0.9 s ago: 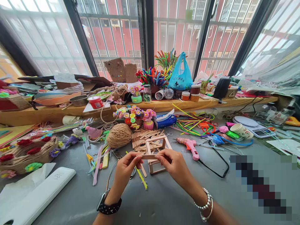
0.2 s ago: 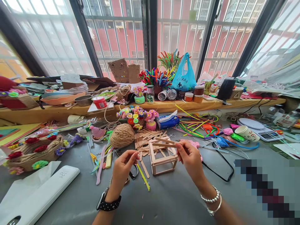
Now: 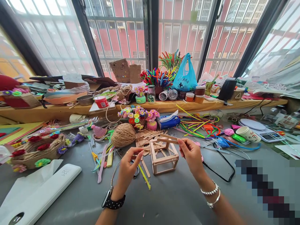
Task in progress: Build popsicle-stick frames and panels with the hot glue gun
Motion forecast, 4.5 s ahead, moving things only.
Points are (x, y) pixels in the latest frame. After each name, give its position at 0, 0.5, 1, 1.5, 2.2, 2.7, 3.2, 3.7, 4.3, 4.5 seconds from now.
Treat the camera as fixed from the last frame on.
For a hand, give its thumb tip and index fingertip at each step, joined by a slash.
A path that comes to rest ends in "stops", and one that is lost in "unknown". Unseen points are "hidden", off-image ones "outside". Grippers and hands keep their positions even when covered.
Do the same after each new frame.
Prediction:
wooden popsicle stick: (168, 141) (160, 138) stops
left hand: (142, 153)/(143, 151) (153, 141)/(154, 139) (151, 143)/(152, 142) (153, 143)/(154, 142) (155, 143)/(154, 144) (155, 143)/(153, 139) (153, 143)/(154, 138) (154, 144)/(154, 139) (148, 144)/(154, 136) (151, 147)/(158, 138)
right hand: (178, 140)/(177, 146) (168, 132)/(170, 139) (173, 129)/(171, 136) (172, 130)/(171, 136) (182, 128)/(183, 134) (170, 140)/(166, 136) (167, 143)/(166, 136) (166, 140)/(166, 138) (178, 139)/(171, 135) (180, 140)/(172, 133)

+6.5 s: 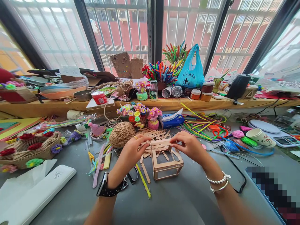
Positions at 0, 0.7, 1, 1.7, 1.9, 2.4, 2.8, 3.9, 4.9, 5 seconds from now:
wooden popsicle stick: hidden hidden hidden hidden hidden hidden hidden (179, 137) (163, 149) (163, 148)
left hand: (149, 144)/(153, 141) (154, 146)/(156, 142) (154, 147)/(157, 142) (156, 146)/(158, 140) (156, 145)/(159, 140) (138, 144)/(141, 142) (143, 142)/(146, 139) (136, 148)/(142, 147) (152, 151)/(152, 151) (152, 151)/(153, 151)
right hand: (172, 145)/(170, 144) (172, 145)/(171, 144) (173, 144)/(172, 141) (171, 144)/(169, 140) (170, 144)/(169, 140) (179, 149)/(176, 146) (179, 153)/(178, 154) (184, 139)/(184, 142) (171, 150)/(173, 149) (172, 150)/(174, 148)

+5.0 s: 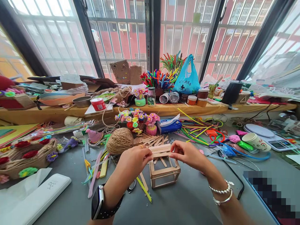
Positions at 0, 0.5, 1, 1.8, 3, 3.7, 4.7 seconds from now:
left hand: (150, 157)/(151, 158) (151, 156)/(152, 157) (150, 157)/(151, 157) (159, 161)/(154, 141) (158, 162)/(155, 144) (158, 162)/(154, 145) (145, 157)/(146, 154)
right hand: (170, 156)/(171, 154) (170, 155)/(172, 154) (170, 155)/(172, 154) (167, 156)/(168, 149) (176, 146)/(171, 143) (182, 158)/(171, 144) (176, 150)/(171, 142)

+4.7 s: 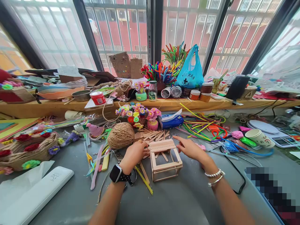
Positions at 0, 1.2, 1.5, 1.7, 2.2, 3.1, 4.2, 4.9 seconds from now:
wooden popsicle stick: hidden hidden hidden hidden (145, 127) (166, 144) (161, 152) (161, 152)
left hand: (146, 152)/(147, 149) (135, 141)/(137, 139) (144, 140)/(145, 136) (150, 138)/(148, 133) (142, 130)/(141, 132) (164, 148)/(163, 146) (146, 151)/(146, 149) (146, 151)/(149, 150)
right hand: (178, 145)/(172, 137) (179, 142)/(174, 137) (179, 142)/(174, 138) (179, 143)/(174, 138) (181, 139)/(177, 136) (175, 141)/(173, 142) (172, 152)/(172, 150) (173, 151)/(173, 150)

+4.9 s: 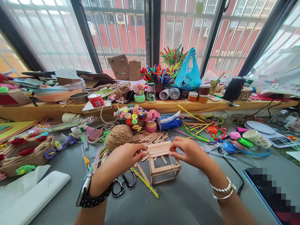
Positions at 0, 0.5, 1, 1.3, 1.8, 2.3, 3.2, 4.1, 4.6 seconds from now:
left hand: (144, 153)/(147, 153) (148, 153)/(149, 148) (156, 141)/(160, 138) (158, 139)/(163, 141) (160, 140)/(164, 141) (147, 140)/(147, 141) (145, 150)/(143, 155) (142, 142)/(143, 141) (140, 140)/(140, 141)
right hand: (171, 153)/(171, 152) (173, 153)/(171, 150) (168, 154)/(167, 145) (166, 154)/(166, 143) (165, 154)/(165, 146) (180, 133)/(178, 140) (176, 142)/(175, 149) (178, 141)/(178, 147) (178, 141)/(178, 147)

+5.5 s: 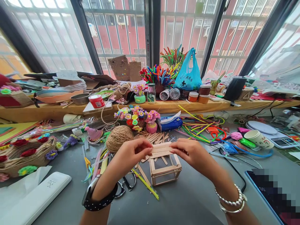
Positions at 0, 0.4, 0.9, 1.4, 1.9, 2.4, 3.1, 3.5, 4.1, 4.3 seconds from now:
wooden popsicle stick: (161, 149) (163, 154) (164, 156) stops
left hand: (153, 148)/(153, 151) (154, 158)/(154, 158) (152, 160)/(152, 161) (152, 160)/(152, 161) (152, 158)/(153, 158) (152, 159)/(154, 159) (152, 159)/(153, 158) (154, 158)/(147, 161) stops
right hand: (172, 149)/(169, 150) (173, 155)/(170, 155) (175, 158)/(175, 158) (174, 156)/(175, 159) (175, 154)/(175, 157) (173, 158)/(176, 158) (173, 158)/(174, 155) (174, 157)/(179, 156) stops

